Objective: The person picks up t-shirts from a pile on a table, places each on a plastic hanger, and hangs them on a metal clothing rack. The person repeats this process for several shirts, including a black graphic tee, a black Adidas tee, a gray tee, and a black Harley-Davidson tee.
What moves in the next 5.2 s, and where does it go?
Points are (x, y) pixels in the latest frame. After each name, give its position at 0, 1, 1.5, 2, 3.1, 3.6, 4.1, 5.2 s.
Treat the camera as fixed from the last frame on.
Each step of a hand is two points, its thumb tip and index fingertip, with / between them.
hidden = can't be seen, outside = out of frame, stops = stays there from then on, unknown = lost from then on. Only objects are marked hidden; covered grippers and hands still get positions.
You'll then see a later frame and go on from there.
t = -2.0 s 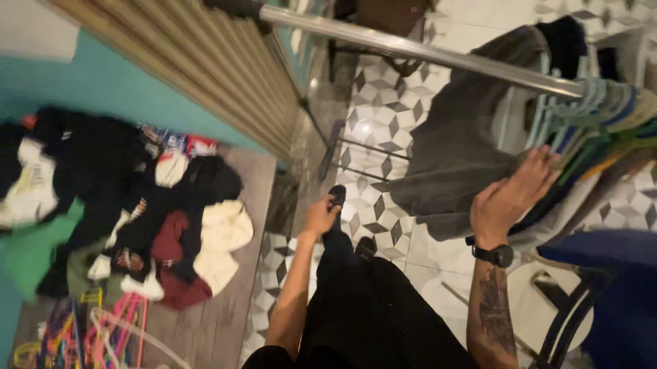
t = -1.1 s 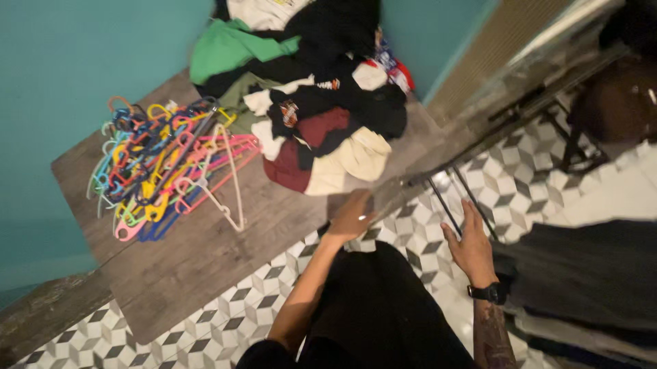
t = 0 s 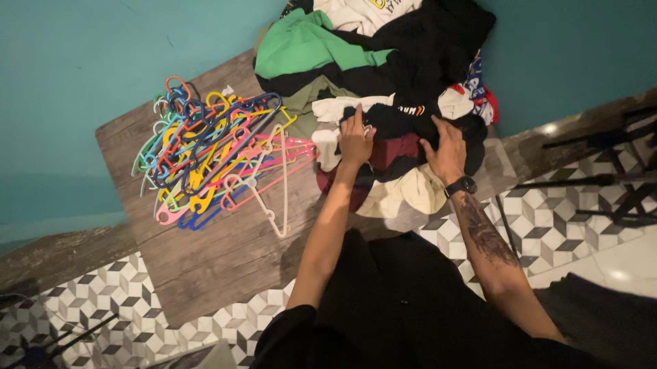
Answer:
black Harley-Davidson t-shirt: (398, 121) (462, 113) (444, 114) (430, 135) (412, 146) (416, 158) (431, 123) (427, 143)
left hand: (375, 131)/(361, 107) (361, 117)/(364, 97) (358, 106)/(366, 101) (376, 103)/(355, 110) (390, 102)/(402, 92) (413, 124)/(423, 97) (372, 115)/(372, 112) (324, 122)/(322, 94)
right hand: (424, 143)/(434, 118) (596, 84)/(594, 70) (567, 86)/(559, 79) (517, 116)/(518, 112) (413, 189)/(414, 166) (418, 128)/(417, 113) (504, 67)/(500, 59) (563, 78)/(555, 84)

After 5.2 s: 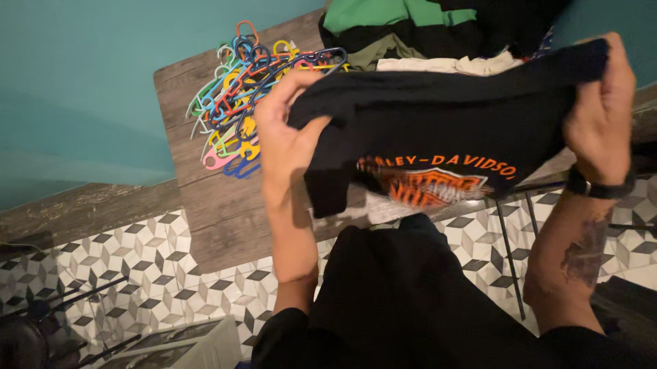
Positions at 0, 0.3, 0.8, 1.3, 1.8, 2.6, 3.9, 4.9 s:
black Harley-Davidson t-shirt: (436, 138) (394, 152) (394, 135) (395, 111) (407, 115) (423, 136) stops
white plastic hanger: (288, 153) (288, 153) (288, 153) (288, 153) (288, 153) (322, 126) (335, 165) (453, 163)
left hand: (328, 121)/(324, 94) (337, 109)/(332, 97) (338, 95)/(332, 88) (341, 128)/(328, 107) (350, 183)/(343, 175) (339, 158)/(324, 148) (308, 196)/(306, 187) (394, 145)/(397, 128)
right hand: (585, 63)/(577, 71) (478, 95)/(483, 86) (468, 78)/(476, 76) (459, 109)/(486, 95) (426, 164)/(429, 166) (422, 167)/(447, 141) (420, 183)/(447, 153) (491, 165)/(493, 160)

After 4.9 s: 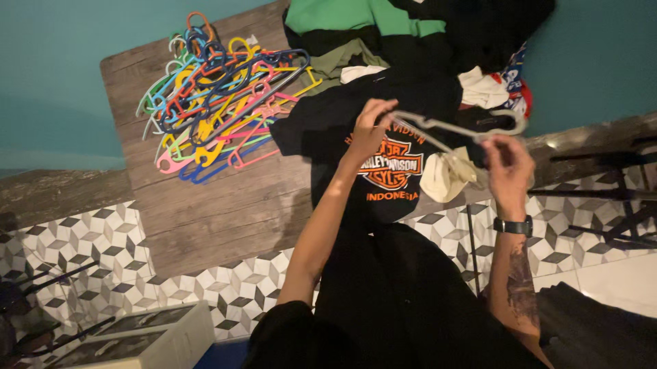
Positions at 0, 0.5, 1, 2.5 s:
white plastic hanger: (452, 131) (493, 110) (434, 23) (394, 64)
left hand: (392, 119)/(395, 101) (423, 103)/(419, 88) (438, 118)/(437, 94) (432, 126)/(442, 90)
right hand: (487, 144)/(490, 140) (529, 124)/(535, 122) (487, 41)/(490, 36) (441, 68)/(438, 59)

